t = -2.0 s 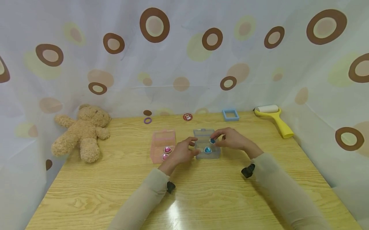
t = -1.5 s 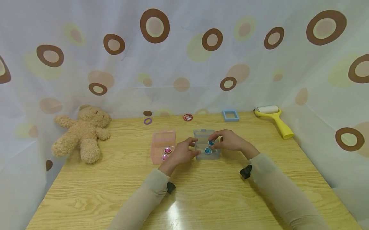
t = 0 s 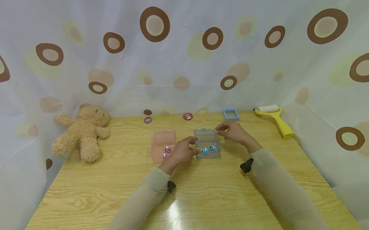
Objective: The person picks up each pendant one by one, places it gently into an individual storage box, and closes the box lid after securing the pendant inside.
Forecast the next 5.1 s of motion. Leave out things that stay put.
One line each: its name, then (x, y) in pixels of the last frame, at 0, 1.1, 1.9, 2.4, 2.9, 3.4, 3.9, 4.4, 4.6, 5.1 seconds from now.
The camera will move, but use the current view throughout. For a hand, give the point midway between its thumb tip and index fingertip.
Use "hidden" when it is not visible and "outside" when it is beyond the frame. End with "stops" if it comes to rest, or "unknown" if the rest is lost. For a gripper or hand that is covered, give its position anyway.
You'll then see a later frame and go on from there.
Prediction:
left hand: (203, 143) (202, 143) (202, 143) (202, 143) (201, 143) (202, 144) (202, 142) (202, 143) (202, 143) (195, 140)
right hand: (219, 131) (220, 124) (221, 122) (221, 131) (221, 135) (221, 139) (221, 143) (221, 143) (221, 142) (218, 134)

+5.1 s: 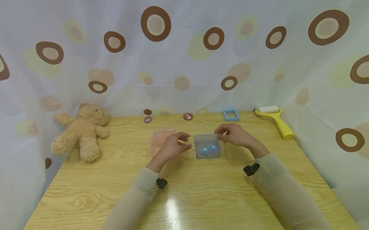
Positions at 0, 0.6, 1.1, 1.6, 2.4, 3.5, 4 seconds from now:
left hand: (195, 140) (182, 139) (170, 139) (161, 140) (157, 146) stops
right hand: (218, 135) (209, 130) (201, 128) (191, 131) (179, 133) (177, 135) (177, 130)

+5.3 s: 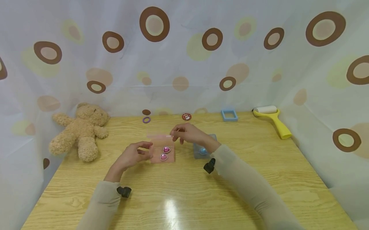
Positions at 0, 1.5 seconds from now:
right hand: (176, 133) (177, 147)

